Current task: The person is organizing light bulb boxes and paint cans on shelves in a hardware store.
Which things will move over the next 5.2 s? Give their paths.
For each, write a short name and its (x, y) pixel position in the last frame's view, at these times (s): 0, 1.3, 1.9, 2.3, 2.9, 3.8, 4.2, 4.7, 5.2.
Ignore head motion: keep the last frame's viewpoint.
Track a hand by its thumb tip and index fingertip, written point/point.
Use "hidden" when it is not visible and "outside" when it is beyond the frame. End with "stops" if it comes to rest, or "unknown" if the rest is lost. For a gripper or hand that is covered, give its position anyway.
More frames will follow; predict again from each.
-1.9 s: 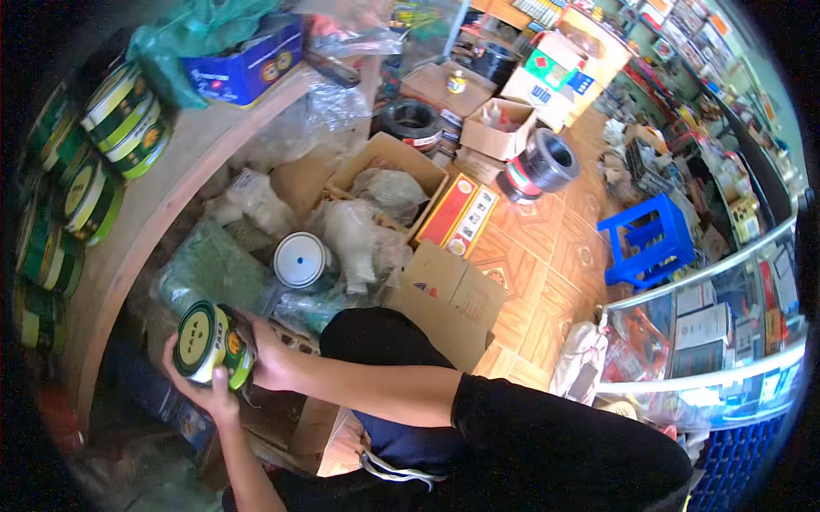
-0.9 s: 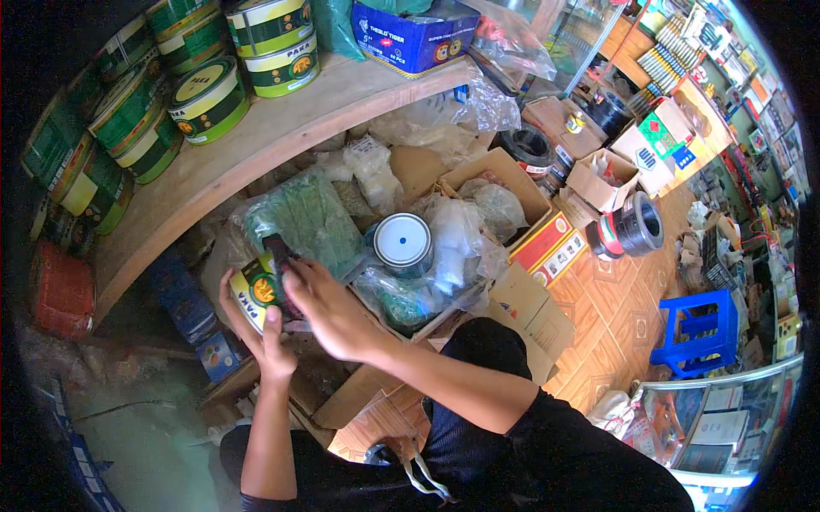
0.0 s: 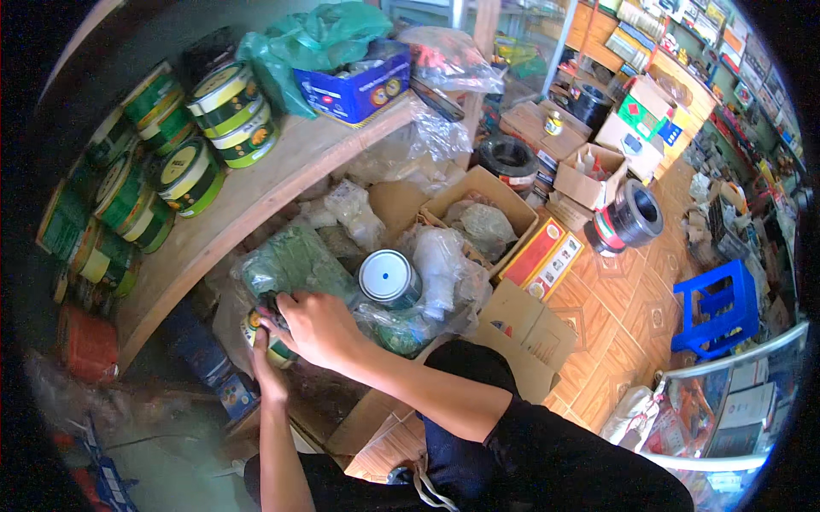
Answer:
green and yellow PAKA paint can: (268, 338) (401, 263) (382, 271) stops
green and yellow PAKA paint can: (225, 99) (225, 99) (225, 99) (225, 99) (206, 93) (261, 302) (278, 312) (298, 332) (274, 337)
dark red and grey cleaning rag: (273, 311) hidden hidden (296, 366) (300, 346) (304, 338) (321, 354) (303, 286) (266, 303)
left hand: (259, 331)/(264, 314) (412, 283)/(406, 230) (402, 289)/(384, 228) (219, 149)/(174, 114) (242, 110)/(172, 92) (293, 320)/(228, 292) (313, 336)/(247, 306) (320, 361)/(251, 290) (302, 350)/(236, 293)
right hand: (273, 325)/(299, 314) (300, 386)/(300, 371) (290, 386)/(289, 372) (298, 381)/(314, 364) (272, 338)/(303, 346) (308, 280)/(266, 295) (319, 284)/(281, 297) (294, 289)/(310, 288) (266, 376)/(271, 308)

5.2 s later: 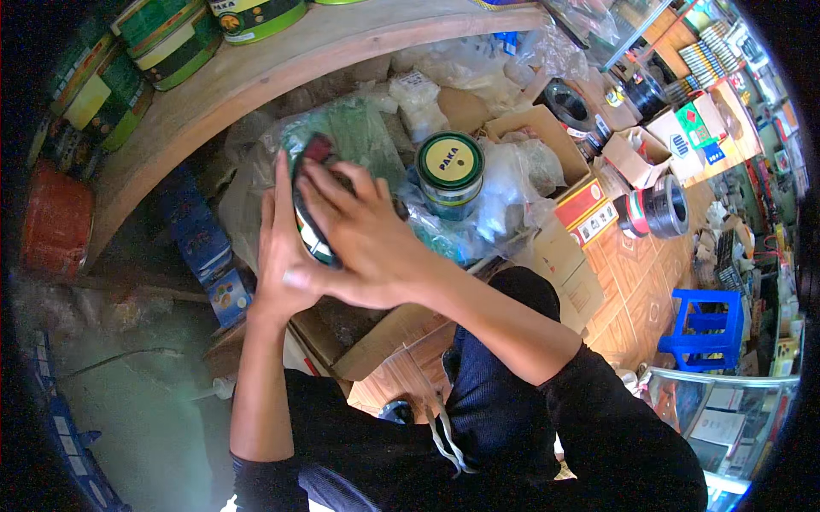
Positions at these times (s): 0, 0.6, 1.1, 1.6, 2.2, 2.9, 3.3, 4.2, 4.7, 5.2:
green and yellow PAKA paint can: (314, 215) (273, 221) (276, 199) (257, 206) (272, 209) (266, 220) (272, 208) (298, 200) (421, 129) (457, 141)
dark red and grey cleaning rag: (319, 164) (286, 199) (311, 188) (312, 220) (304, 214) (311, 226) (320, 194) (336, 192) hidden hidden
left hand: (345, 239)/(276, 146) (310, 214)/(235, 147) (329, 238)/(241, 142) (271, 217)/(223, 193) (279, 210)/(236, 167) (285, 221)/(236, 176) (284, 210)/(248, 166) (327, 215)/(273, 156) (442, 139)/(425, 67) (480, 159)/(477, 108)
right hand: (298, 266)/(319, 175) (272, 310)/(279, 196) (311, 210)/(304, 175) (335, 166)/(274, 171) (300, 170)/(299, 199) (302, 172)/(278, 190) (302, 175)/(321, 191) (322, 161)/(331, 198) (296, 268)/(300, 256) (273, 297)/(267, 277)

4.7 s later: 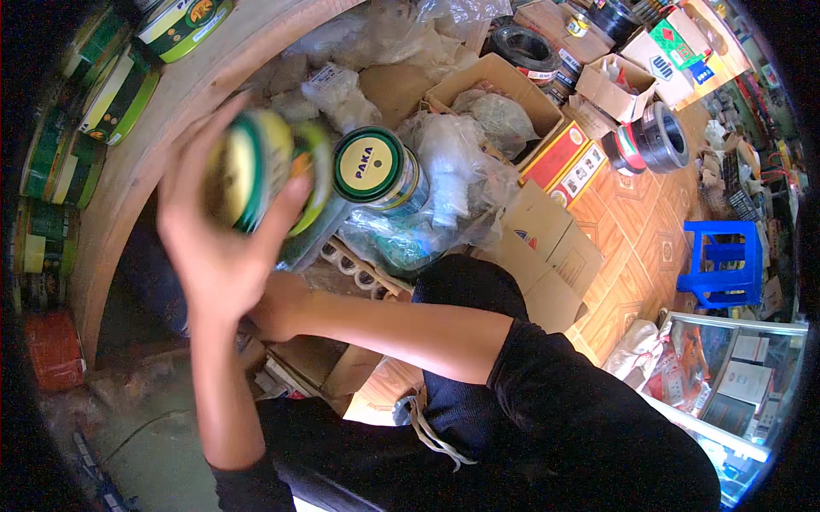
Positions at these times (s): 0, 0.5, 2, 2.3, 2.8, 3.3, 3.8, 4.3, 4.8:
green and yellow PAKA paint can: (272, 174) (355, 144) (351, 162) (458, 174) (459, 201) (447, 212) stops
green and yellow PAKA paint can: (187, 22) (187, 22) (187, 22) (187, 22) (187, 22) (187, 22) (160, 1) (219, 248) (209, 272)
dark red and grey cleaning rag: hidden hidden (277, 349) (271, 347) (259, 342) (247, 336) (238, 278) (258, 265) (287, 246)
left hand: (294, 178)/(242, 106) (383, 159)/(360, 100) (364, 197)/(348, 103) (457, 221)/(476, 126) (446, 229)/(481, 192) (160, 5)/outside unknown
right hand: (250, 317)/(254, 302) (236, 353)/(231, 332) (241, 342)/(234, 325) (268, 342)/(266, 327) (287, 365)/(281, 356) (257, 348)/(272, 322) (208, 267)/(230, 275) (257, 180)/(216, 197) (256, 217)/(213, 235)

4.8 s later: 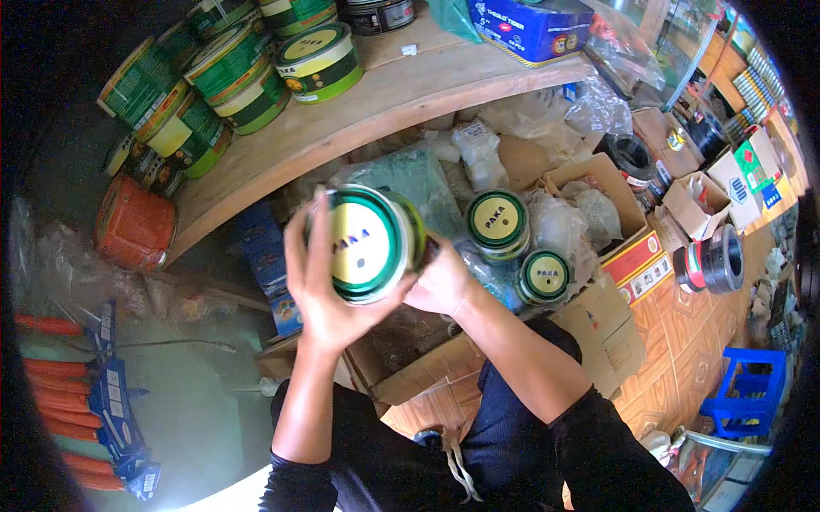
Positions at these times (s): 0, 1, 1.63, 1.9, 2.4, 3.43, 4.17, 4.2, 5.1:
green and yellow PAKA paint can: (369, 243) (374, 257) (362, 271) (347, 251) hidden hidden (345, 272) (345, 271) (346, 290)
dark red and grey cleaning rag: (429, 253) (429, 301) (422, 210) (344, 282) (357, 268) (338, 281) (365, 289) (367, 289) (347, 274)
left hand: (405, 273)/(322, 192) (411, 305)/(305, 206) (388, 316)/(345, 226) (359, 283)/(339, 241) (360, 285)/(329, 223) (342, 292)/(305, 221) (361, 289)/(305, 218) (358, 282)/(305, 218) (356, 310)/(321, 254)
right hand: (411, 221)/(372, 219) (426, 233)/(375, 238) (396, 219)/(404, 236) (341, 334)/(330, 282) (346, 335)/(334, 269) (322, 339)/(315, 265) (362, 262)/(362, 256) (356, 268)/(356, 259) (343, 286)/(335, 260)

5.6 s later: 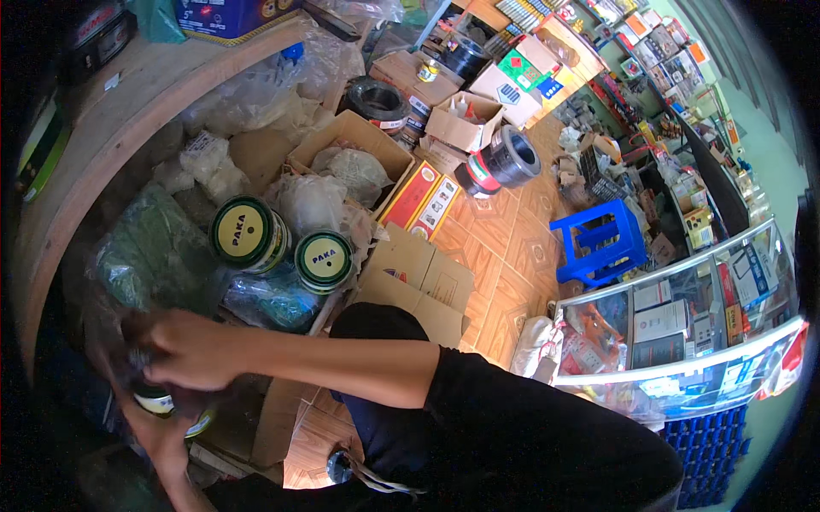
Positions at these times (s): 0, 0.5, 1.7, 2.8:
green and yellow PAKA paint can: (164, 397) (164, 385) (262, 260) (336, 249)
dark red and grey cleaning rag: (143, 361) (172, 350) (237, 452) (177, 440)
left hand: (185, 392)/(108, 344) (187, 393)/(85, 343) (297, 312)/(216, 256) (349, 288)/(349, 212)
right hand: (153, 373)/(155, 359) (163, 354)/(169, 345) (199, 402)/(197, 399) (185, 444)/(188, 433)

